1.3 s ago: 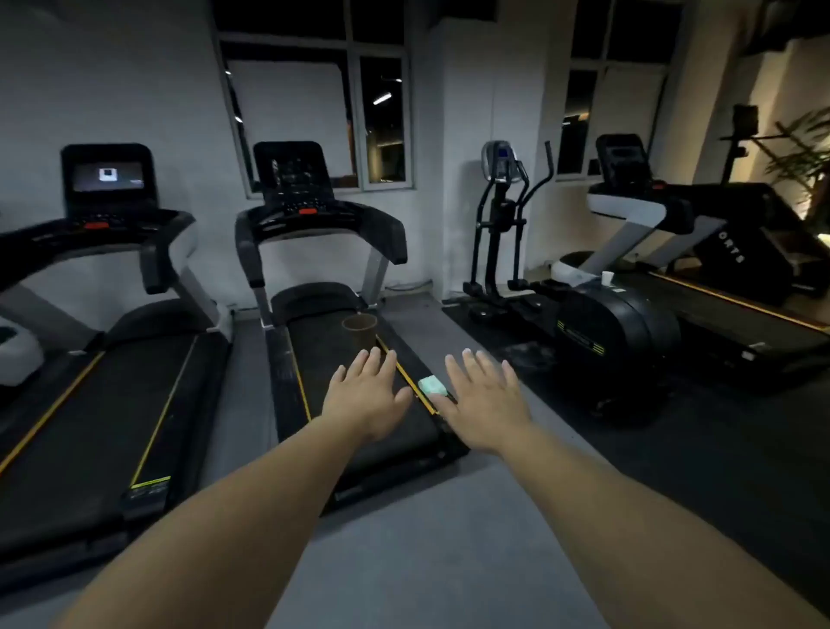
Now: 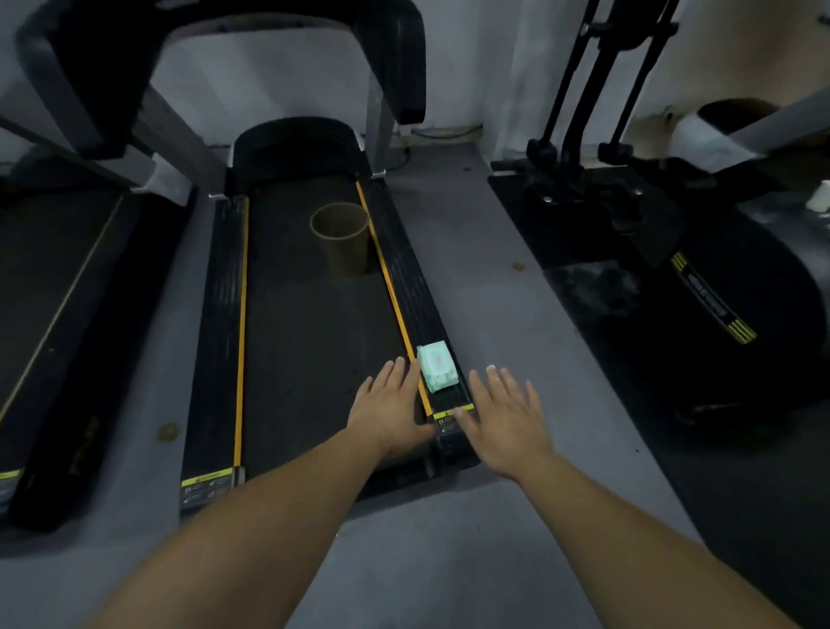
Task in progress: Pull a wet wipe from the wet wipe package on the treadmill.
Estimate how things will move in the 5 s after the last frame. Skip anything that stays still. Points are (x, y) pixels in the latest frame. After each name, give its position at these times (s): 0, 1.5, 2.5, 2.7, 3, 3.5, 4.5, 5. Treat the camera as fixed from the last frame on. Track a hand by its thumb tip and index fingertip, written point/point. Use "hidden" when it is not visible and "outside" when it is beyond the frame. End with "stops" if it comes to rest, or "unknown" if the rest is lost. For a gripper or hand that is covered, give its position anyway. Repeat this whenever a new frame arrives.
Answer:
left hand: (437, 421)/(413, 354) (435, 383)/(421, 347) (437, 378)/(423, 346) (437, 378)/(423, 345) (437, 378)/(424, 346) (437, 377)/(423, 345) (436, 355)/(422, 342) (432, 361)/(416, 343)
right hand: (459, 403)/(475, 366) (440, 352)/(442, 352) (438, 372)/(437, 368) (440, 355)/(439, 359) (452, 377)/(444, 369) (437, 360)/(440, 363) unknown

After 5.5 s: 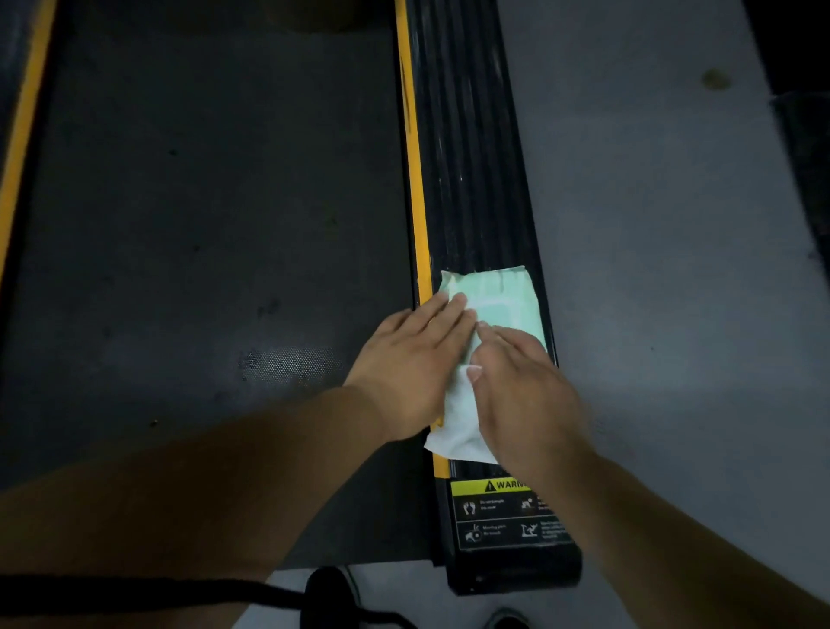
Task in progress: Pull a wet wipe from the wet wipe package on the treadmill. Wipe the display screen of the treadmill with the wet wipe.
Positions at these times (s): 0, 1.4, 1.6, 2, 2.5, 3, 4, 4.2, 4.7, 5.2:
white wet wipe: (459, 418) (520, 331) (527, 328) (542, 340) (496, 448) hidden hidden hidden hidden hidden
left hand: (442, 367)/(474, 307) (481, 289)/(460, 319) (477, 276)/(462, 306) (528, 242)/(540, 308) (244, 443)/(277, 354) unknown
right hand: (469, 370)/(476, 358) (576, 295)/(571, 313) (557, 301)/(568, 297) (549, 297)/(521, 313) (488, 388)/(531, 382) unknown

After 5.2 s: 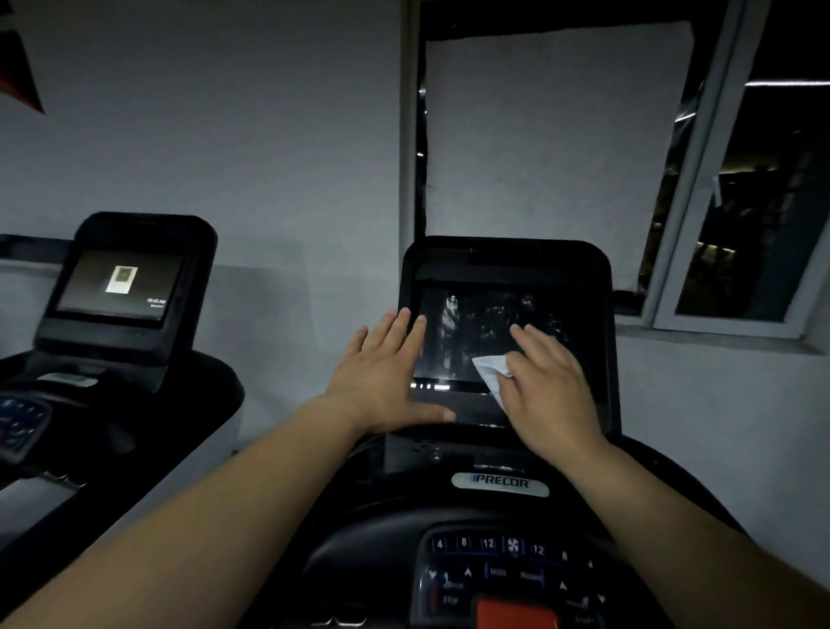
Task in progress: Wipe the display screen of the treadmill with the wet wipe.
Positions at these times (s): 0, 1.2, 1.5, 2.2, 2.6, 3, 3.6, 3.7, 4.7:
white wet wipe: (493, 374) (424, 285) (434, 309) (430, 296) (427, 305) (423, 358) (439, 349) (438, 348) (448, 299)
left hand: (455, 413)/(421, 311) (413, 364)/(410, 309) (413, 360)/(410, 305) (408, 357)/(409, 301) (408, 358)/(410, 301) (408, 359)/(411, 302) (429, 361)/(424, 303) stops
right hand: (503, 373)/(509, 386) (436, 288)/(432, 281) (426, 337)/(426, 315) (424, 337)/(423, 311) (424, 345)/(418, 319) (423, 399)/(422, 375) (435, 387)/(435, 367) (436, 385)/(435, 366) (442, 336)/(446, 316)

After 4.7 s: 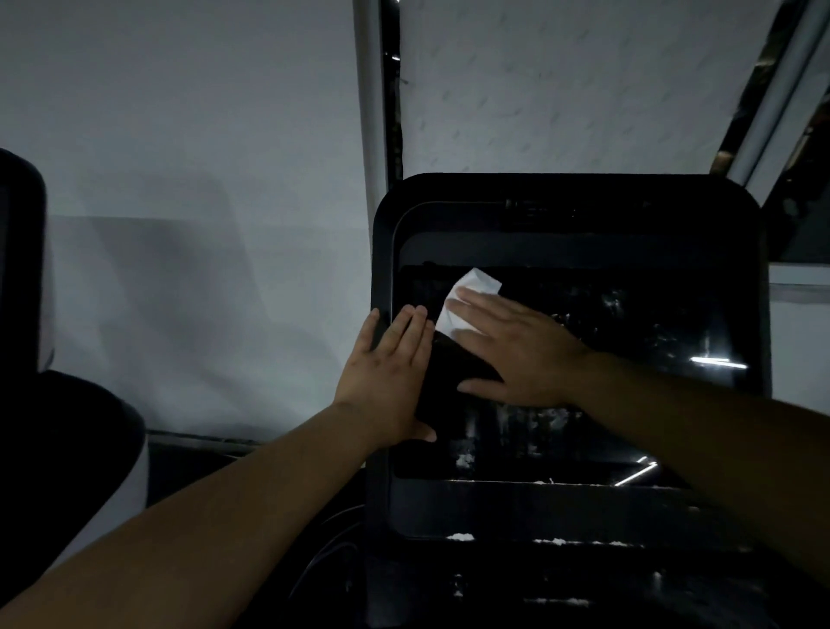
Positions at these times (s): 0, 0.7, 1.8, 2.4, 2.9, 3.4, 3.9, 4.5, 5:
white wet wipe: (467, 301) (476, 381) (527, 445) (552, 442) (524, 429) (514, 406) (519, 383) (579, 355) (563, 330)
left hand: (438, 426)/(426, 313) (440, 427)/(426, 314) (488, 400)/(452, 308) (488, 400)/(452, 308) (486, 401)/(452, 308) (488, 399)/(452, 308) (475, 392)/(451, 307) (482, 401)/(453, 308) (483, 399)/(451, 307)
right hand: (461, 380)/(462, 331) (472, 460)/(469, 405) (488, 499)/(504, 448) (489, 491)/(523, 439) (478, 482)/(496, 423) (484, 456)/(486, 406) (485, 417)/(493, 382) (533, 378)/(554, 347) (509, 352)/(530, 324)

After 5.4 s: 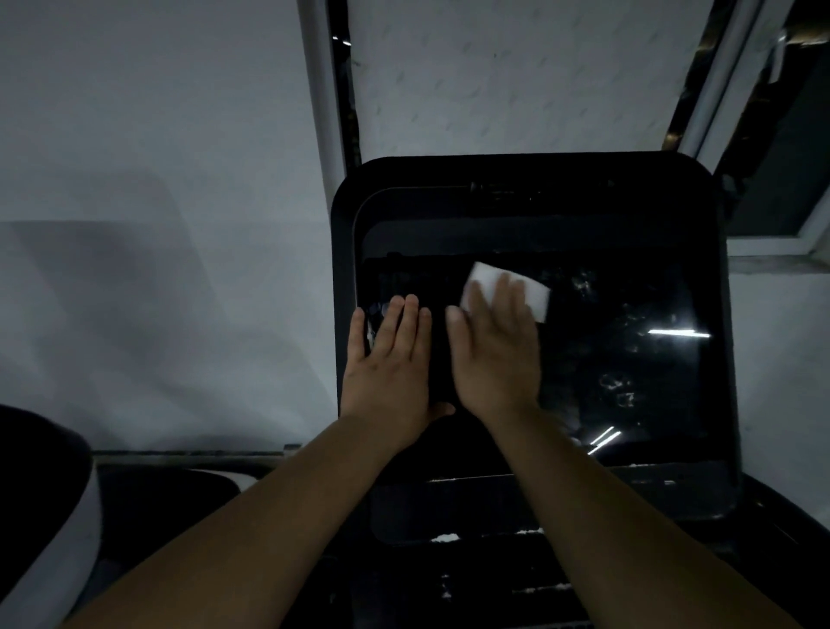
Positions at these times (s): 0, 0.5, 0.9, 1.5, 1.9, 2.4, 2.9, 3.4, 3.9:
white wet wipe: (506, 292) (534, 271) (501, 278) (533, 320) (516, 317) (581, 340) (558, 341) (557, 372) (586, 370)
left hand: (461, 390)/(423, 298) (460, 392)/(421, 298) (459, 392)/(422, 298) (459, 397)/(420, 299) (457, 393)/(420, 301) (460, 399)/(420, 300) (462, 398)/(422, 299) (470, 402)/(438, 301) (532, 407)/(510, 301)
right hand: (458, 312)/(474, 285) (484, 285)/(498, 263) (460, 307)/(466, 275) (480, 357)/(505, 318) (472, 354)/(490, 314) (546, 378)/(554, 338) (527, 392)/(534, 344) (524, 428)/(531, 374) (558, 421)/(559, 369)

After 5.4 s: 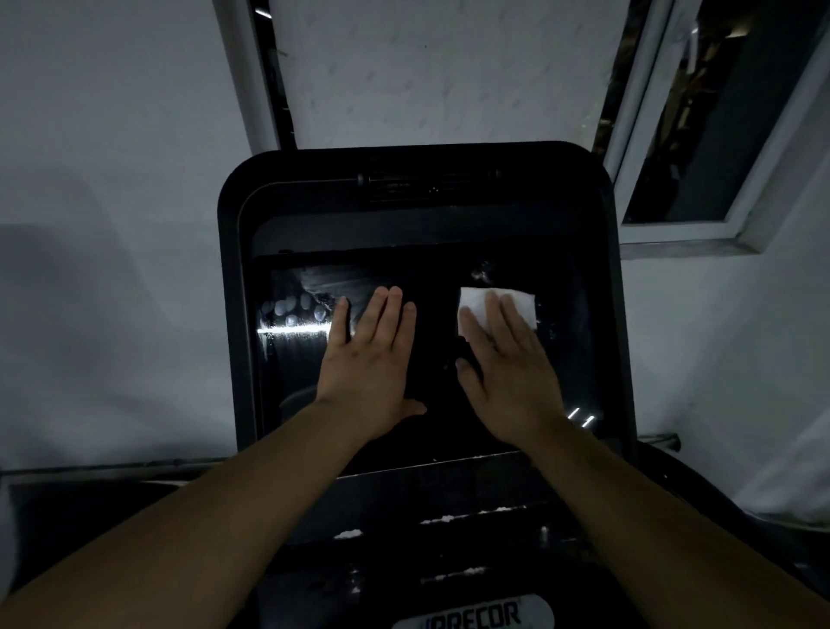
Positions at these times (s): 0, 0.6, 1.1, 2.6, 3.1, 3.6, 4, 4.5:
white wet wipe: (497, 310) (490, 283) (504, 268) (481, 261) (541, 286) (551, 307) (531, 347) (560, 351)
right hand: (466, 359)/(475, 310) (453, 330)/(464, 284) (470, 312)/(483, 268) (444, 293)/(454, 263) (501, 324)/(511, 290) (510, 348)/(519, 310) (491, 388)/(504, 344) (519, 396)/(533, 348)

